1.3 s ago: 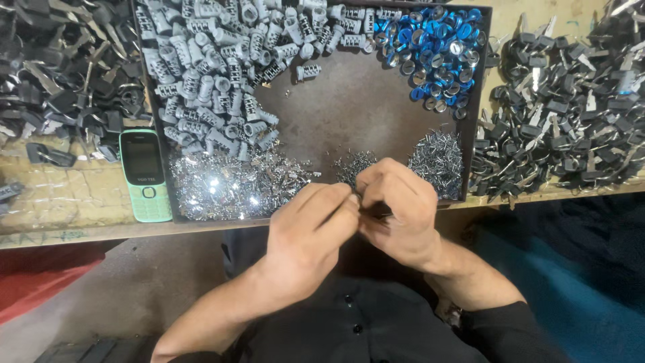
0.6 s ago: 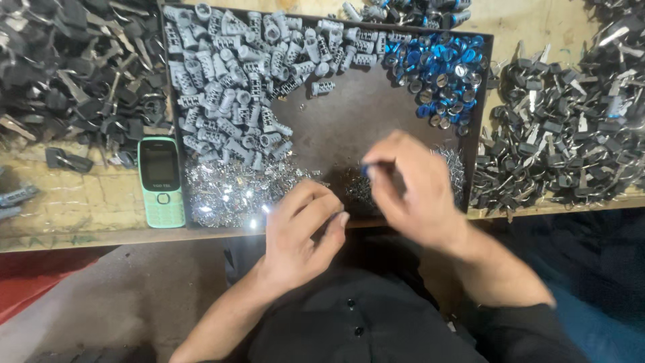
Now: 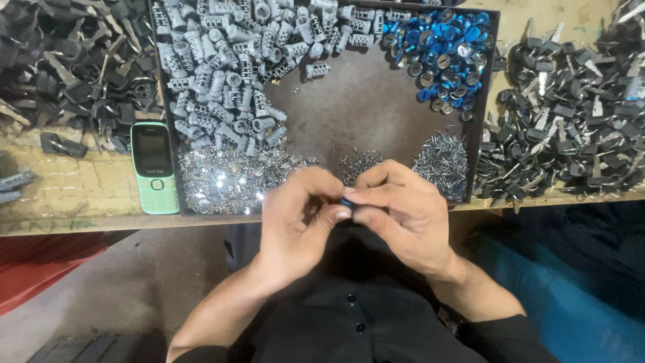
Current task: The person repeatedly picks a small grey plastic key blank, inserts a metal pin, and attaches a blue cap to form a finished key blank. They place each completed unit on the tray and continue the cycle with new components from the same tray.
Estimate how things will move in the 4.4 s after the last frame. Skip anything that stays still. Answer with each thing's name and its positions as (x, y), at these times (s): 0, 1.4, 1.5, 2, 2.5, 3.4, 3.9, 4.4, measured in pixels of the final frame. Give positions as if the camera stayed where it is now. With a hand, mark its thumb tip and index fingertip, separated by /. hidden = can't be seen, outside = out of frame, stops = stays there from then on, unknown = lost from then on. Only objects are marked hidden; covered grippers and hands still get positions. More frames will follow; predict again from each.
blue cap: (347, 203) (356, 211) (353, 213) hidden hidden (364, 233) (364, 242) hidden
pair of black-headed keys on a ring: hidden (401, 214) (388, 217) (378, 219) (358, 211) (390, 219) (375, 239) (376, 93)
left hand: (348, 205)/(337, 186) (356, 219)/(360, 199) (355, 220)/(357, 202) (353, 232)/(363, 211) (354, 223)/(354, 208) (352, 232)/(369, 227) (357, 248)/(358, 230) (308, 200)/(300, 191)
right hand: (356, 221)/(349, 194) (404, 219)/(406, 197) (385, 222)/(397, 206) (371, 227)/(383, 222) (364, 222)/(353, 196) (342, 260)/(375, 218) (354, 252)/(338, 194) (363, 126)/(352, 103)

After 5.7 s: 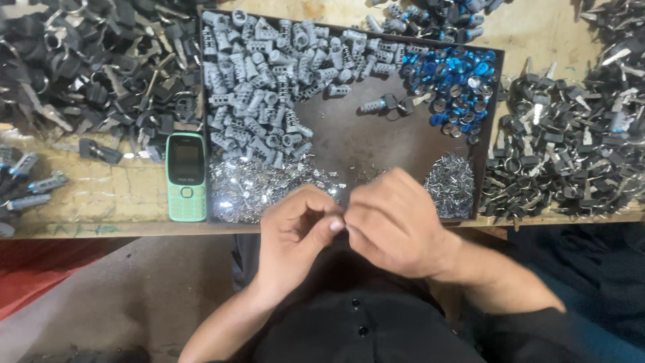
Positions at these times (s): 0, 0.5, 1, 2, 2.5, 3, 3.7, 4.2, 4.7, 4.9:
small metal shutter piece: hidden hidden hidden (384, 230) (385, 231) (386, 224) hidden hidden (390, 219) (391, 218)
left hand: (339, 216)/(334, 212) (350, 230)/(347, 228) (342, 219)/(339, 220) (376, 230)/(372, 231) (378, 233)/(374, 234) (381, 226)/(377, 224) (377, 223)/(375, 221) (381, 226)/(378, 225) (381, 215)/(381, 216) (382, 216)/(382, 213)
right hand: (352, 219)/(351, 213) (375, 214)/(382, 195) (386, 167)/(374, 159) (393, 228)/(391, 225) (394, 236)/(394, 230) (398, 223)/(395, 214) (456, 199)/(459, 190) (481, 181)/(477, 179) (391, 224)/(404, 217) (393, 222)/(406, 216)

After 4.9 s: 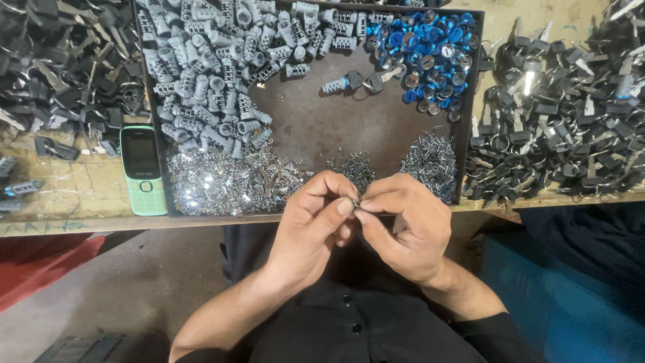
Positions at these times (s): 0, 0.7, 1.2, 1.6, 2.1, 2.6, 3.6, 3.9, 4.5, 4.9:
grey lock cylinder: (297, 70) (297, 70) (297, 70) (297, 70) (297, 70) (297, 70) (334, 188) (339, 193) (339, 203) (347, 197)
left hand: (348, 202)/(349, 199) (349, 201)/(351, 198) (351, 198)/(353, 198) (351, 200)/(350, 199) (327, 190)/(325, 193) (320, 186)/(318, 189) (316, 190)/(313, 194) (324, 197)/(321, 201) (336, 208)/(319, 207) (340, 207)/(339, 196)
right hand: (360, 208)/(370, 201) (357, 202)/(367, 197) (358, 201)/(363, 196) (359, 204)/(368, 193) (338, 198)/(348, 184) (326, 191)/(334, 175) (332, 190)/(327, 172) (332, 193)/(341, 178) (341, 195)/(345, 192) (340, 200)/(356, 194)

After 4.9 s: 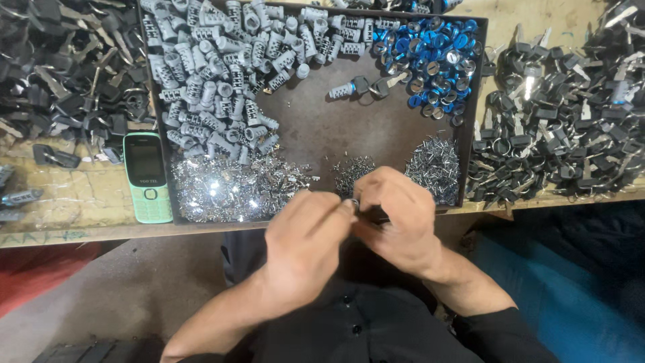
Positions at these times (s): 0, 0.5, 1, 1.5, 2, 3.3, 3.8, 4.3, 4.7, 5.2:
grey lock cylinder: (340, 91) (340, 91) (340, 91) (340, 91) (340, 91) (343, 256) (342, 255) (341, 254) (394, 138) hidden
blue cap: (352, 87) (352, 87) (352, 87) (352, 87) (352, 87) (349, 253) (347, 251) (345, 249) hidden hidden
pair of black-headed keys on a ring: (375, 88) (375, 88) (375, 88) (375, 88) (375, 88) (361, 241) (363, 211) (355, 227) (433, 130) hidden
grey lock cylinder: (356, 206) hidden hidden hidden hidden (328, 220) (342, 207) hidden hidden hidden
blue cap: hidden hidden (360, 201) (343, 213) (323, 196) (335, 219) (349, 206) (342, 220) (424, 100) hidden
left hand: (350, 217)/(350, 205) (328, 201)/(324, 197) (355, 219)/(351, 209) (346, 215)/(334, 198) (324, 203)/(323, 190) (329, 220)/(342, 202) (347, 216)/(348, 193) (344, 226)/(338, 208) (315, 223)/(294, 182) (291, 208)/(275, 187)
right hand: (348, 208)/(365, 203) (410, 125)/(414, 110) (373, 212)/(366, 196) (354, 230)/(346, 204) (360, 181)/(364, 133) (365, 240)/(360, 226) (376, 215)/(373, 202) (365, 218)/(360, 208) (456, 151)/(450, 126) (299, 203)/(289, 182)

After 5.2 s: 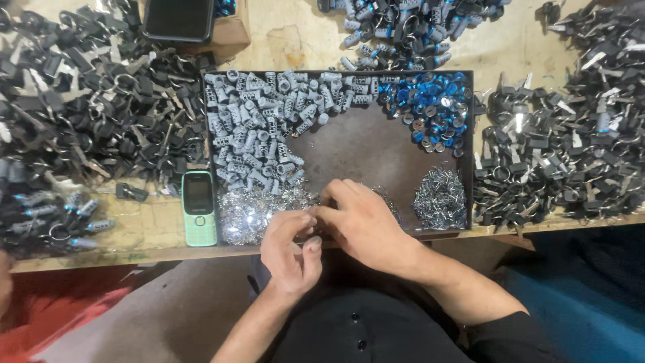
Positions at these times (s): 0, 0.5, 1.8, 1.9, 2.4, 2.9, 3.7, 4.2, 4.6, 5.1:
small metal shutter piece: hidden (322, 212) hidden hidden (361, 228) (377, 233) hidden hidden hidden (388, 233)
left hand: (317, 234)/(303, 216) (317, 216)/(310, 209) (336, 233)/(331, 235) (333, 231)/(330, 234) (356, 229)/(355, 231) (369, 232)/(368, 232) (360, 223)/(357, 224) (361, 232)/(358, 233) (386, 234)/(383, 238) (380, 230)/(381, 233)
right hand: (323, 231)/(314, 212) (334, 217)/(332, 209) (366, 198)/(356, 187) (362, 195)/(356, 184) (371, 227)/(369, 223) (386, 233)/(383, 228) (442, 211)/(443, 193) (463, 195)/(461, 190) (412, 234)/(414, 230) (390, 236)/(400, 231)

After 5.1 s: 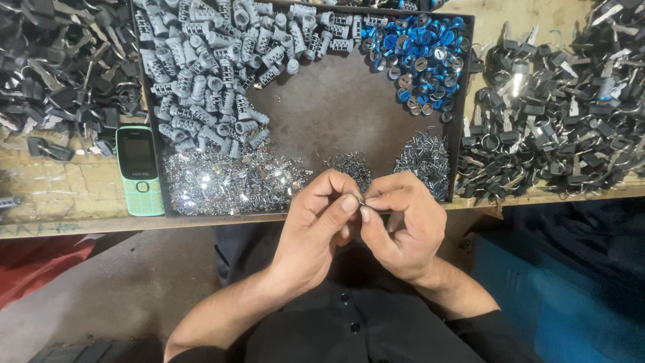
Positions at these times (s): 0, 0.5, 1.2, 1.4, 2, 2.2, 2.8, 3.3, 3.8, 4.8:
small metal shutter piece: (361, 202) (365, 199) (371, 200) (376, 200) (370, 186) (368, 188) (374, 200) (371, 200) hidden hidden
left hand: (352, 198)/(353, 201) (356, 197)/(357, 199) (364, 199)/(363, 200) (369, 200)/(366, 201) (361, 184)/(360, 192) (360, 183)/(360, 193) (367, 197)/(365, 200) (363, 198)/(361, 200) (340, 191)/(337, 194) (305, 178)/(301, 182)
right hand: (364, 205)/(375, 199) (368, 204)/(378, 199) (371, 202)/(382, 198) (375, 204)/(387, 198) (424, 173)/(429, 169) (437, 158)/(436, 151) (371, 206)/(387, 198) (369, 206)/(381, 198) (376, 151)/(385, 140) (285, 84)/(274, 58)

